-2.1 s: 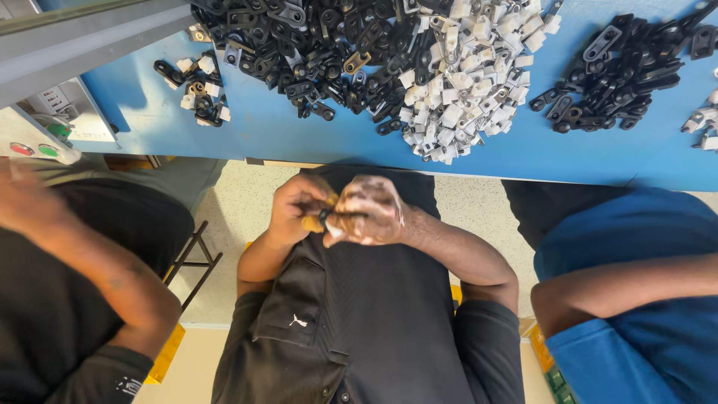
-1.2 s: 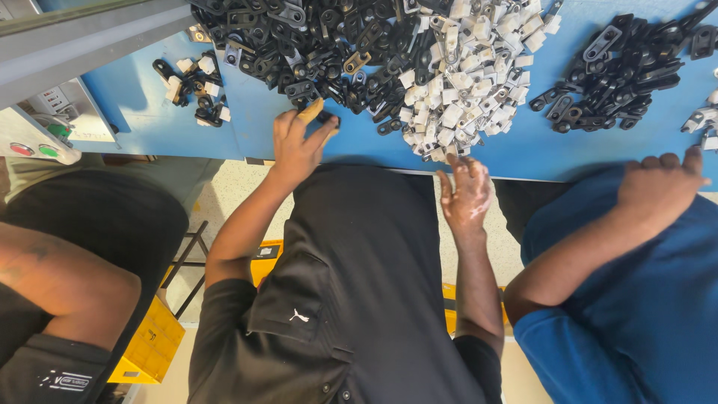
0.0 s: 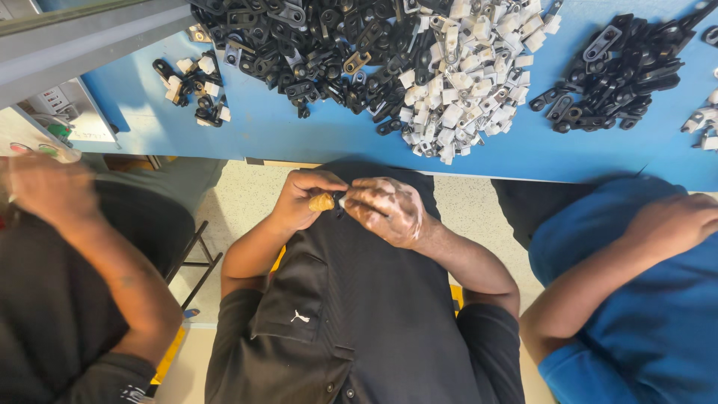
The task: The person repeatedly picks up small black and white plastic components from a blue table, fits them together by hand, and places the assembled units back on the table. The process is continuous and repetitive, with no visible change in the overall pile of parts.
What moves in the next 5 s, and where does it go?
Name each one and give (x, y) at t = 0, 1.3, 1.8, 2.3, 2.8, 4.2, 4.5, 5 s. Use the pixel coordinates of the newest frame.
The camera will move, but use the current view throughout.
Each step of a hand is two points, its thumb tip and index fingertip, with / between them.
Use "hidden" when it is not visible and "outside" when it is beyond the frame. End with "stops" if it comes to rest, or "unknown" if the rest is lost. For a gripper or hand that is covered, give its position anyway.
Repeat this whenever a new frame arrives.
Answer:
black plastic link: (338, 203) (325, 219) (335, 233) (341, 230) (322, 241) (191, 107) (143, 75) (143, 75)
white plastic and metal clip: (346, 202) (335, 224) (346, 242) (350, 230) (329, 242) (188, 101) (134, 73) (134, 73)
black plastic link: (388, 127) (388, 127) (388, 127) (388, 127) (388, 127) (388, 127) (388, 127) (372, 140)
white plastic and metal clip: hidden hidden hidden hidden hidden hidden (441, 163) (409, 196)
left hand: (326, 203)/(339, 188) (328, 235)/(323, 198) (330, 253)/(309, 238) (314, 249)/(311, 241) (321, 260)/(301, 235) (206, 106)/(191, 99) (358, 152)/(356, 137) (364, 153)/(366, 138)
right hand: (348, 209)/(356, 208) (339, 228)/(342, 214) (344, 240)/(352, 238) (338, 248)/(348, 243) (339, 246)/(338, 236) (429, 160)/(442, 147) (429, 165)/(444, 158) (414, 205)/(421, 197)

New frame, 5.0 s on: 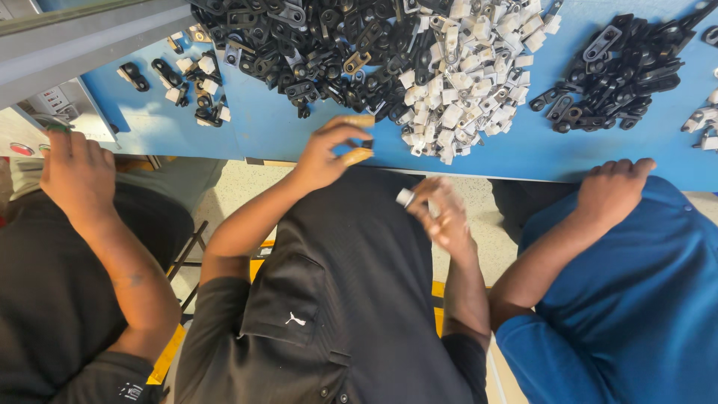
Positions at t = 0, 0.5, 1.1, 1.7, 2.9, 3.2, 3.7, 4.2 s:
black plastic link: (367, 141) (354, 186) (354, 208) (344, 225) (351, 242) (349, 238) (335, 227) (338, 250)
white plastic and metal clip: (406, 198) (394, 240) (371, 213) (352, 225) (365, 248) (366, 241) (343, 250) (343, 267)
left hand: (361, 155)/(362, 139) (345, 185)/(356, 172) (346, 208)/(360, 195) (346, 237)/(350, 211) (344, 262)/(327, 243) (339, 254)/(319, 237) (320, 252)/(308, 224) (344, 267)/(330, 237)
right hand: (411, 206)/(418, 198) (399, 237)/(404, 229) (376, 212)/(381, 207) (355, 229)/(355, 228) (376, 249)/(366, 233) (356, 253)/(371, 240) (334, 244)/(339, 230) (340, 264)/(360, 262)

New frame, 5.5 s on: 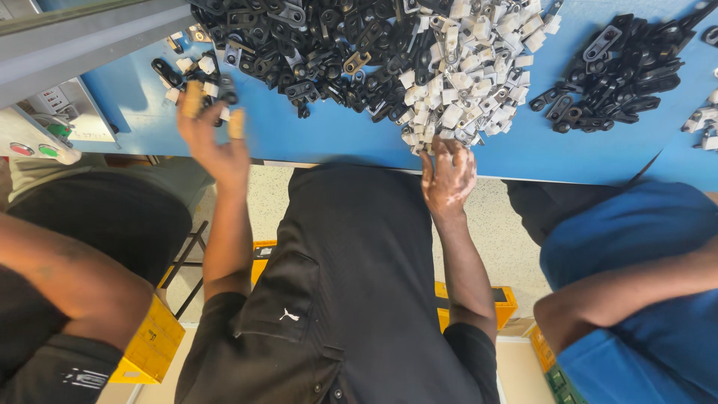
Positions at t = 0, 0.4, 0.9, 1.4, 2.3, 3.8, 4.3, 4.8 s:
black plastic link: (228, 94) (242, 90) stops
white plastic and metal clip: (227, 102) (242, 100) stops
black plastic link: hidden (344, 93) (342, 182) (342, 221) (343, 219) (335, 240) (334, 244) (331, 260)
white plastic and metal clip: (440, 149) (436, 164) (359, 231) (354, 228) (350, 230) (344, 243) (341, 253) (336, 274)
left hand: (247, 113)/(229, 106) (346, 119)/(356, 105) (323, 184)/(336, 158) (331, 222)/(346, 207) (337, 229)/(334, 210) (318, 247)/(308, 233) (333, 252)/(319, 239) (329, 274)/(320, 252)
right hand: (423, 148)/(438, 141) (436, 166)/(438, 163) (360, 238)/(360, 227) (355, 228)/(362, 224) (347, 228)/(362, 232) (339, 243)/(359, 244) (343, 246)/(366, 255) (340, 266)/(342, 263)

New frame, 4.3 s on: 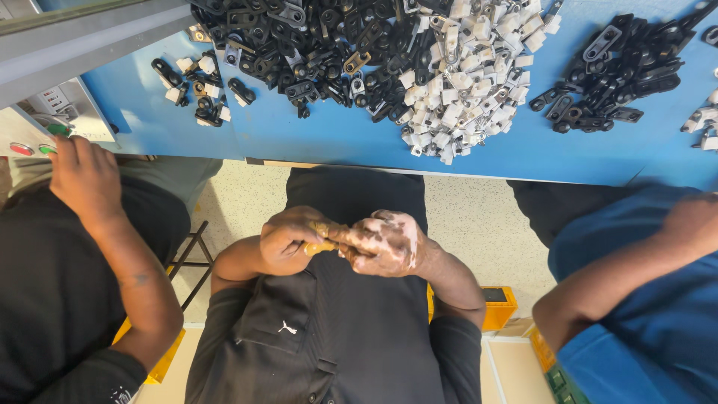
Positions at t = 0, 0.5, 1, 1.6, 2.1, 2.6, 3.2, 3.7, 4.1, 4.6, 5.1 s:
black plastic link: (334, 244) (331, 259) (327, 265) (339, 225) (182, 114) (187, 96) (187, 96) (187, 96) (187, 96) hidden hidden
white plastic and metal clip: (341, 252) (337, 273) (334, 278) (340, 236) (186, 111) (190, 97) (190, 97) (190, 97) (190, 97) (190, 97) hidden
black plastic link: (303, 109) (303, 109) (303, 109) (303, 109) (303, 109) (295, 123) (334, 210) (366, 234) (357, 238) (332, 199) (282, 131)
white plastic and metal clip: hidden hidden hidden hidden hidden (412, 134) (362, 217) (372, 246) (369, 246) (344, 207) (322, 144)
left hand: (333, 252)/(319, 238) (329, 273)/(321, 252) (319, 275)/(314, 258) (334, 240)/(331, 211) (195, 133)/(176, 128) (292, 135)/(285, 124) (329, 214)/(327, 201) (357, 240)/(367, 220) (349, 241)/(358, 227) (326, 195)/(333, 181) (285, 135)/(277, 117)
right hand: (343, 246)/(366, 254) (340, 265)/(342, 263) (326, 279)/(348, 272) (338, 237)/(345, 229) (410, 137)/(420, 132) (408, 140)/(413, 130) (359, 217)/(360, 208) (369, 242)/(373, 238) (365, 240)/(371, 239) (348, 209)/(350, 207) (322, 149)/(323, 137)

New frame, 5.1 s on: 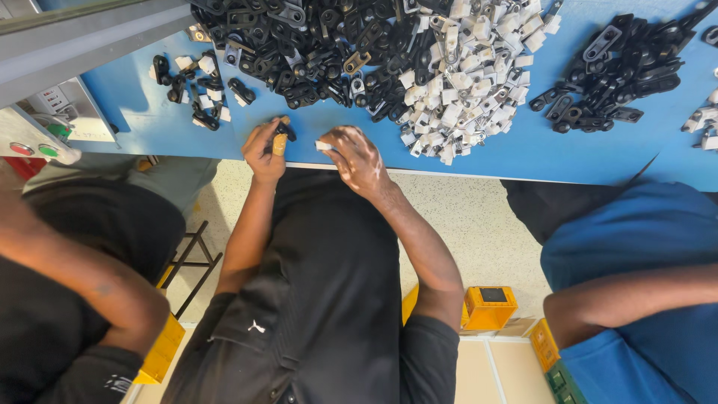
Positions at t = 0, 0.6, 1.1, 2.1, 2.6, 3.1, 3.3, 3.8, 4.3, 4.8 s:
black plastic link: (283, 131) (291, 169) (294, 182) (287, 236) (315, 226) (319, 224) (319, 222) (306, 218) (313, 230) (318, 235)
white plastic and metal clip: (323, 145) (301, 162) hidden hidden (317, 243) (333, 232) (336, 225) (315, 224) (326, 243) (328, 249)
left hand: (286, 135)/(278, 118) (278, 166)/(293, 151) (292, 191)/(299, 171) (297, 228)/(292, 209) (301, 239)/(295, 213) (313, 240)/(298, 214) (310, 231)/(306, 209) (310, 227)/(290, 210) (310, 234)/(291, 224) (306, 257)/(292, 239)
right hand: (323, 150)/(324, 137) (309, 166)/(305, 152) (311, 198)/(300, 189) (299, 243)/(297, 240) (313, 239)/(321, 242) (326, 237)/(338, 227) (324, 236)/(328, 216) (320, 228)/(332, 225) (315, 243)/(341, 238) (320, 251)/(346, 243)

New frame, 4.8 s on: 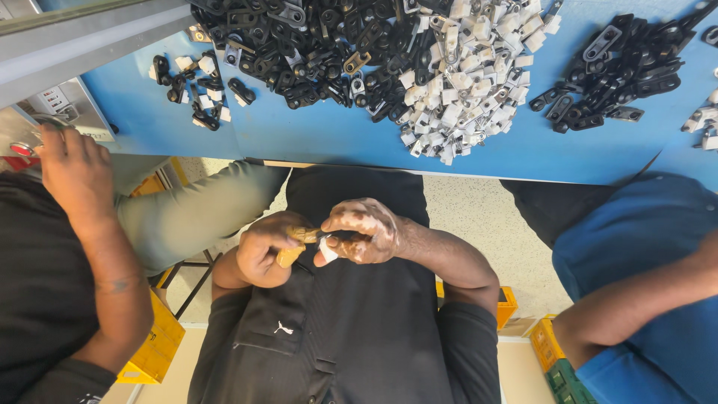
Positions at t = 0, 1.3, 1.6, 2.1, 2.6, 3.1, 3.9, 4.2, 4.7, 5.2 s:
black plastic link: (317, 236) (320, 244) (315, 232) (326, 231) (314, 201) (212, 90) (204, 70) stops
white plastic and metal clip: (328, 250) (330, 255) (324, 242) (324, 239) (317, 214) (272, 162) (192, 72) stops
black plastic link: (301, 100) (301, 100) (301, 100) (301, 100) (301, 100) (301, 100) (287, 94) (286, 127) (283, 178) (305, 206)
white plastic and metal clip: hidden hidden hidden hidden hidden hidden (406, 137) (402, 138) (347, 198) (343, 205)
left hand: (305, 258)/(292, 241) (325, 259)/(314, 239) (314, 235)/(303, 230) (307, 236)/(306, 222) (310, 207)/(312, 192) (246, 112)/(221, 93) (290, 107)/(281, 104) (290, 137)/(279, 125) (270, 171)/(279, 159) (288, 203)/(301, 186)
right hand: (320, 252)/(346, 244) (333, 241)/(362, 250) (335, 227)/(354, 242) (334, 232)/(331, 221) (318, 227)/(318, 202) (403, 175)/(418, 160) (405, 156)/(398, 141) (395, 154)/(393, 143) (358, 207)/(342, 193) (348, 207)/(345, 196)

